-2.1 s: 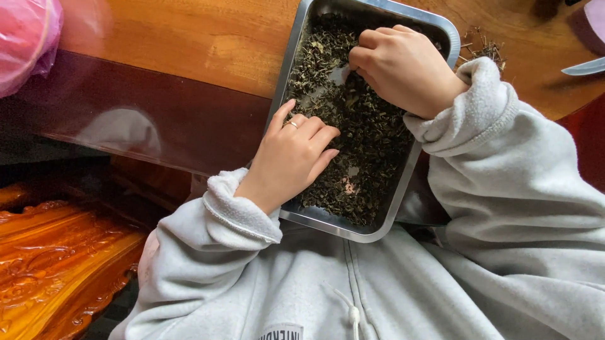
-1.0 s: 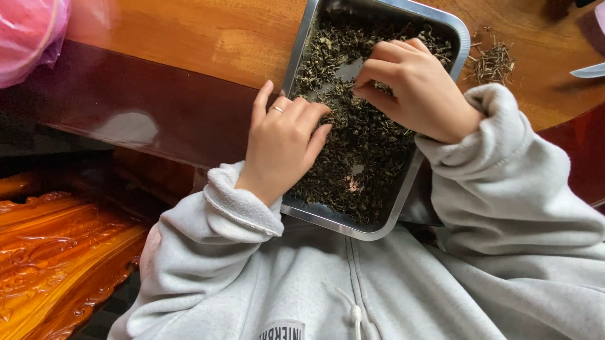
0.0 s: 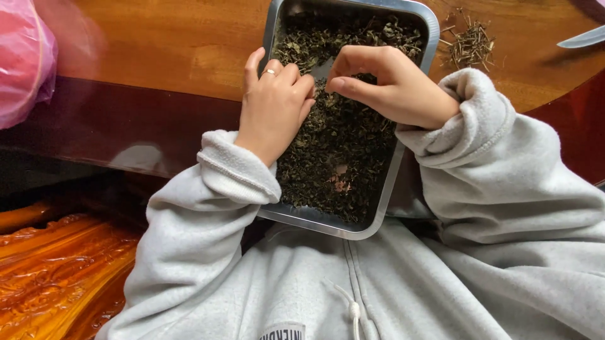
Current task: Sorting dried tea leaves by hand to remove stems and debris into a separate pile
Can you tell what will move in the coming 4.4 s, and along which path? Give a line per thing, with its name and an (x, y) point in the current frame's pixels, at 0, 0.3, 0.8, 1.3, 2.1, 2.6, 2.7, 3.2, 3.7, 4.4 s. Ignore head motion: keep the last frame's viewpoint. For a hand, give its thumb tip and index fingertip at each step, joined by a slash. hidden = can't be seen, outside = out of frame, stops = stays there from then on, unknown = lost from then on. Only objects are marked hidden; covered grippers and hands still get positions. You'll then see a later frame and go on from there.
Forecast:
small dried tea stem: hidden (324, 96) (309, 124) hidden hidden hidden hidden hidden hidden hidden
left hand: (312, 96)/(306, 94) (301, 115)/(296, 116) (303, 122)/(302, 126) (301, 107)/(299, 101) (303, 111)/(296, 114) (314, 127)/(308, 129) (313, 126)/(309, 128) (318, 133)/(320, 122) (315, 132)/(316, 131) (306, 119)/(305, 121)
right hand: (328, 86)/(331, 89) (324, 96)/(331, 96) (310, 135)/(309, 128) (341, 92)/(344, 102) (329, 82)/(352, 104) (307, 127)/(318, 128) (308, 124)/(320, 126) (337, 85)/(350, 100) (323, 98)/(347, 112) (312, 122)/(319, 126)

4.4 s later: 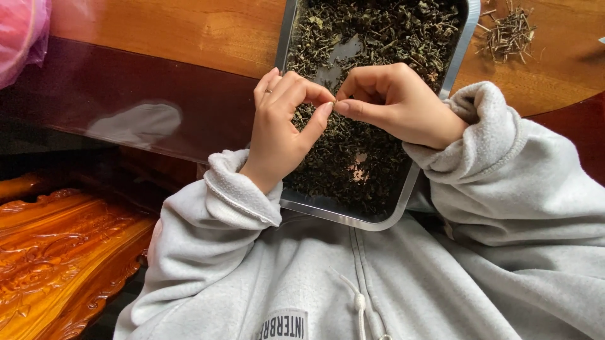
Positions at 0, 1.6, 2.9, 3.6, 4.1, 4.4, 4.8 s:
left hand: (329, 104)/(327, 106) (337, 111)/(336, 114) (331, 105)/(327, 92) (335, 108)/(333, 94) stops
right hand: (335, 108)/(341, 113) outside (382, 40)/(380, 40) (374, 52)/(371, 55) (363, 72)/(370, 71) (369, 63)/(367, 65) (352, 71)/(355, 72)

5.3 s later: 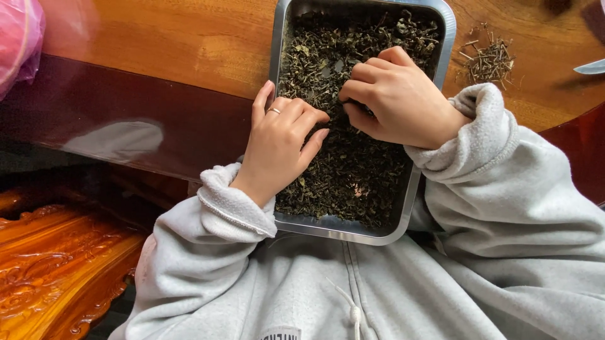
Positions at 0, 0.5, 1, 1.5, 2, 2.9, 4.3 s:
left hand: (327, 128)/(325, 120) (327, 130)/(325, 120) (336, 128)/(335, 104) (335, 128)/(331, 129) (324, 116)/(325, 117) (317, 119)/(313, 111) (333, 129)/(322, 130)
right hand: (346, 103)/(351, 104) (350, 101)/(358, 105) (354, 104)/(361, 112) (340, 137)/(341, 139) (379, 104)/(367, 109) (349, 125)/(357, 128) (351, 107)/(352, 131)

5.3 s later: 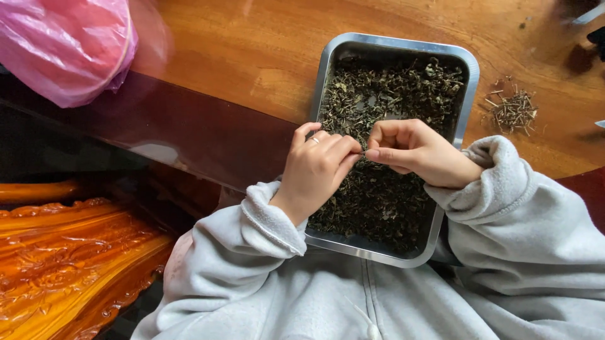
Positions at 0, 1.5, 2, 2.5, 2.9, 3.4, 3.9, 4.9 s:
left hand: (360, 154)/(357, 152) (342, 153)/(341, 157) (342, 155)/(339, 156) (351, 150)/(356, 156) (359, 153)/(362, 141) (370, 172)/(372, 132) (345, 180)/(347, 181) (364, 162)/(356, 164)
right hand: (366, 155)/(377, 161) (396, 119)/(412, 134) (392, 121)/(412, 138) (377, 146)/(388, 159) (361, 155)/(368, 162) (373, 150)/(381, 170) (396, 136)/(405, 151) (368, 151)/(374, 168)

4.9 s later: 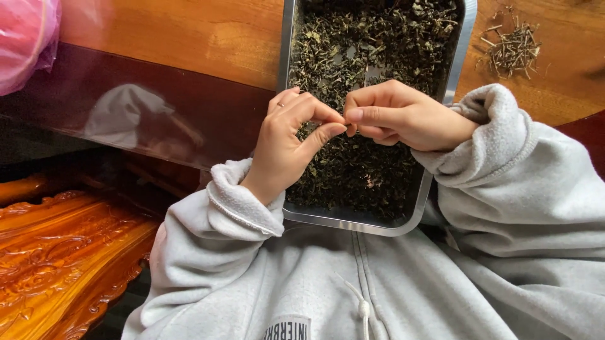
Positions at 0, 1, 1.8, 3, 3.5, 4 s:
left hand: (344, 128)/(336, 131) (340, 135)/(334, 135) (342, 124)/(335, 127) (346, 110)/(348, 95) (366, 73)/(362, 55) (377, 57)/(374, 64)
right hand: (349, 114)/(358, 133) (353, 100)/(357, 120) (341, 126)/(353, 131) (468, 18)/(465, 60) (468, 17)/(461, 51) (459, 18)/(453, 52)

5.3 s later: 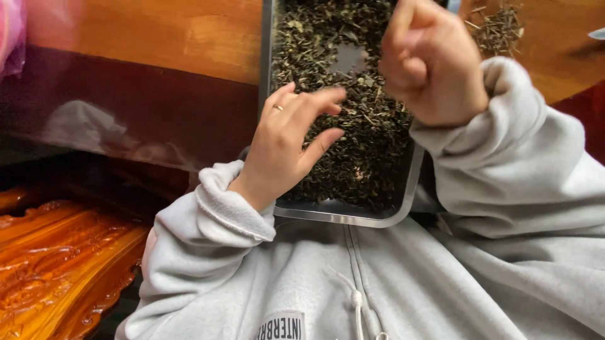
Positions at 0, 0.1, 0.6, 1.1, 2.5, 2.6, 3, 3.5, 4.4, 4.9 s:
small dried tea stem: hidden hidden hidden hidden (391, 91) (430, 59) hidden hidden hidden hidden
left hand: (342, 132)/(342, 95) (345, 138)/(350, 114) (342, 141)/(347, 122) (342, 134)/(346, 126) (344, 131)/(346, 124) (343, 132)/(347, 126) (344, 134)/(349, 126) (345, 134)/(349, 125) (347, 135)/(339, 130) (340, 124)/(337, 128)
right hand: (394, 38)/(407, 54) (429, 27)/(430, 48) (387, 92)/(376, 89) (373, 93)/(376, 92) (392, 82)/(406, 93) (433, 61)/(441, 74) (411, 105)/(408, 104) (397, 95)/(408, 103) (378, 93)/(385, 101) (374, 95)/(381, 102)

